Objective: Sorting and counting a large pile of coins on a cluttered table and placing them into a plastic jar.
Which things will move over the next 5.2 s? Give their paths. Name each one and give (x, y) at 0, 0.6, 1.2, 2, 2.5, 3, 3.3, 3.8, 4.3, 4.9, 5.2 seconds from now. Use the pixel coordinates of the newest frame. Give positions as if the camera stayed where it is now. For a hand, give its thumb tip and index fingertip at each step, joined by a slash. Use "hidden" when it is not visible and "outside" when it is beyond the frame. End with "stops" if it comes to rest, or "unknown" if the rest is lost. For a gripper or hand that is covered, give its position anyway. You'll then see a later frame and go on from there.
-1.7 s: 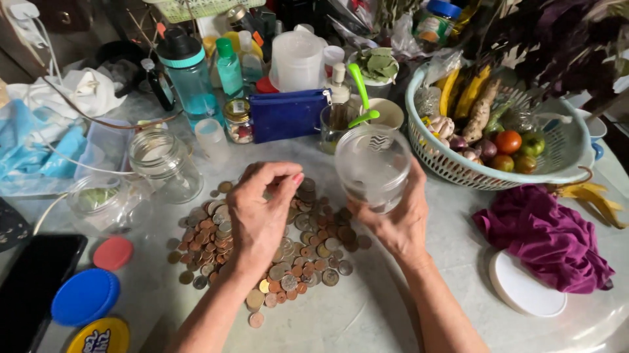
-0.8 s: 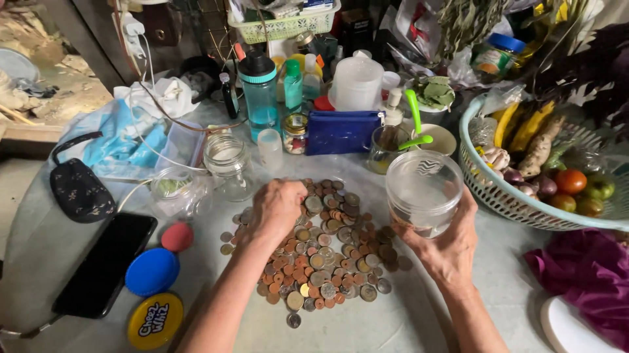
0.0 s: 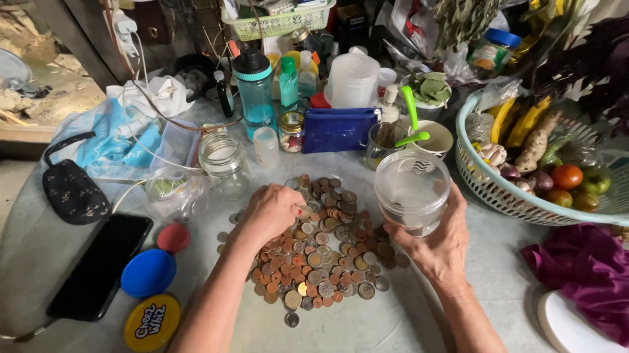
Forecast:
clear plastic jar: (412, 192) (411, 194) (387, 206) (385, 210) (398, 209) (420, 201) (403, 197) (401, 186) (387, 190) (387, 189) (378, 198)
large brass coin: (305, 211) (308, 214) (341, 202) (361, 212) hidden hidden hidden hidden hidden hidden hidden
large two-tone coin: hidden hidden hidden hidden hidden hidden hidden (327, 221) (307, 192) stops
left hand: (293, 206)/(301, 208) (298, 202)/(304, 211) (335, 195)/(334, 191) (350, 206)/(351, 205) (334, 183)/(338, 179) (325, 238)/(319, 213) (319, 240)/(315, 217) (328, 221)/(324, 217) (305, 194)/(303, 187) stops
right hand: (388, 228)/(446, 178) (392, 227)/(450, 180) (377, 244)/(427, 185) (378, 247)/(422, 187) (384, 240)/(441, 191) (388, 229)/(457, 195) (372, 234)/(434, 191) (374, 215)/(439, 171) (369, 219)/(428, 175) (369, 219)/(428, 174) (368, 226)/(420, 177)

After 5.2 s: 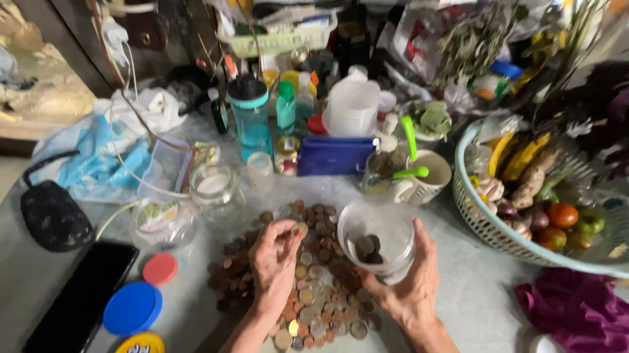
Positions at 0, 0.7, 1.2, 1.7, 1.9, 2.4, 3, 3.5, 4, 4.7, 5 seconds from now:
clear plastic jar: (377, 240) (391, 228) (372, 243) (375, 241) (377, 240) (413, 222) (420, 216) (423, 217) (419, 213) stops
large two-tone coin: (300, 229) (322, 194) (340, 217) (365, 224) (360, 229) hidden hidden hidden hidden hidden hidden
pile of mixed coins: (303, 275) (303, 275) (303, 275) (303, 275) (303, 275) (303, 275) (305, 276) (310, 274) (292, 268) (307, 275) (307, 275)
left hand: (297, 234)/(295, 224) (315, 196)/(315, 187) (333, 218)/(334, 208) (360, 223)/(358, 213) (354, 223)/(358, 214) (336, 250)/(335, 238) (329, 282)/(342, 257) (322, 257)/(335, 246) (362, 332)/(380, 306) (292, 292)/(298, 288) (313, 309)/(315, 295)
right hand: (365, 269)/(421, 223) (378, 258)/(432, 213) (365, 276)/(410, 217) (369, 274)/(410, 215) (368, 270)/(412, 216) (388, 253)/(446, 210) (391, 243)/(448, 208) (393, 239)/(450, 210) (392, 242)/(439, 210) stops

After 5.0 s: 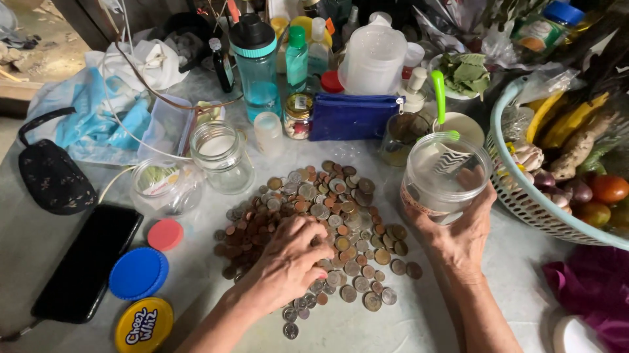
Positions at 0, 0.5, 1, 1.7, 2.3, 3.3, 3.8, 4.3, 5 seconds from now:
clear plastic jar: (444, 177) (447, 178) (446, 179) (449, 179) (438, 183) (430, 195) (412, 206) (456, 183) (456, 180)
large pale coin: hidden hidden (338, 232) (320, 229) (327, 204) (368, 185) (386, 198) hidden hidden
left hand: (324, 273)/(327, 259) (323, 276)/(319, 267) (337, 236)/(330, 231) (324, 223)/(321, 224) (327, 198)/(322, 200) (363, 181)/(360, 178) (382, 195)/(381, 191) (364, 181)/(369, 178) (337, 212)/(345, 213)
right hand: (410, 208)/(474, 173) (411, 206)/(479, 168) (413, 205)/(479, 168) (409, 209)/(480, 175) (405, 215)/(477, 172) (407, 229)/(474, 175) (402, 237)/(460, 178) (418, 214)/(490, 172) (417, 215)/(488, 172)

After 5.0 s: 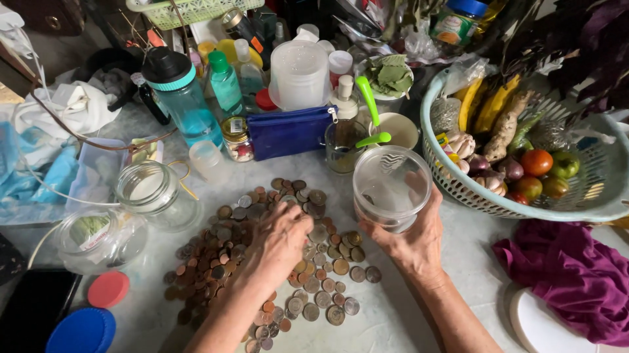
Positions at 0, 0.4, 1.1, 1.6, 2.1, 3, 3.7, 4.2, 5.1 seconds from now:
purple cloth: (565, 272) (565, 272) (565, 272) (565, 272) (565, 272) (565, 272) (577, 274) (482, 277) (488, 277)
large pale gold coin: (318, 233) (319, 237) (314, 240) (317, 244) (309, 235) hidden (316, 230) (334, 238) (341, 236)
left hand: (293, 235)/(301, 235) (311, 241)/(317, 231) (305, 231)/(309, 223) (305, 235)/(319, 234) (301, 231)/(308, 236) (300, 236)/(303, 230) (310, 229)/(307, 223) (323, 238)/(326, 237) (358, 256)/(361, 256)
right hand: (361, 229)/(420, 175) (365, 222)/(419, 173) (364, 221)/(422, 174) (362, 223)/(419, 174) (360, 223)/(417, 174) (552, 250)/(601, 224) (611, 270)/outside (380, 248)/(381, 241) (371, 242)/(376, 249)

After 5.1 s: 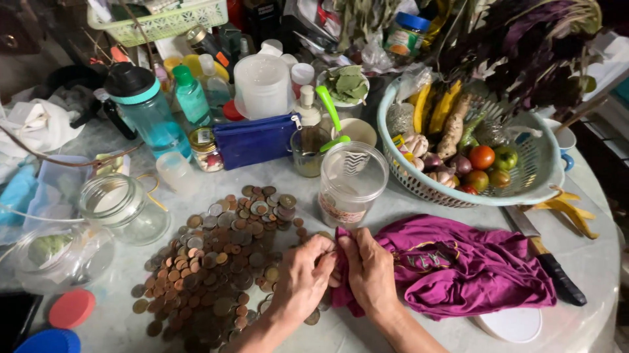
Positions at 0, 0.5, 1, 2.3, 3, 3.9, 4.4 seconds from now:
large pale gold coin: (317, 237) (321, 236) (315, 237) (336, 248) hidden hidden (323, 232)
left hand: (334, 253)/(337, 254) (318, 242)/(317, 236) (316, 237)/(315, 234) (331, 248)/(326, 241) (335, 266)/(335, 259) (324, 252)/(322, 254) (316, 237)/(317, 238)
right hand: (346, 240)/(351, 247) (381, 218)/(373, 219) (369, 237)/(365, 232) (397, 213)/(389, 209) (342, 246)/(339, 239) (339, 245)/(356, 252) (471, 205)/(490, 208)

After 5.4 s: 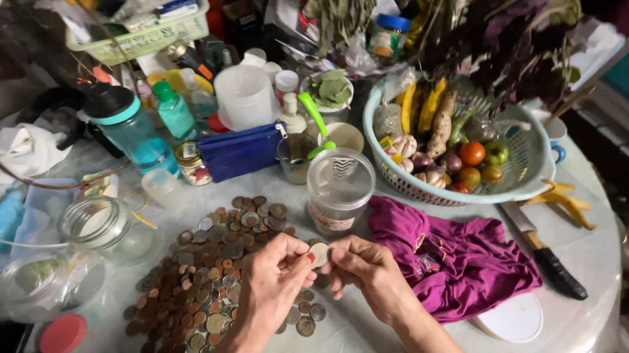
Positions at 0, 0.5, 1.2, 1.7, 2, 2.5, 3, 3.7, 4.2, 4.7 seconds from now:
clear plastic jar: (340, 190) (340, 190) (340, 190) (340, 190) (340, 190) (344, 192) (315, 213) (344, 190) stops
large pale gold coin: (318, 255) (333, 262) (316, 249) (321, 252) (314, 242) (289, 217) (332, 223) hidden hidden hidden
left hand: (311, 256)/(309, 255) (318, 272)/(319, 276) (308, 251)/(306, 241) (310, 254)/(315, 247) (299, 245)/(305, 236) (274, 224)/(276, 217) (283, 233)/(283, 224) (243, 260)/(252, 258) (255, 256)/(268, 260) (271, 248)/(274, 247)
right hand: (339, 252)/(330, 256) (346, 248)/(343, 260) (342, 245)/(333, 251) (336, 253)/(332, 258) (340, 238)/(384, 203) (316, 218)/(372, 171) (308, 254)/(340, 184) (317, 221)/(368, 171) stops

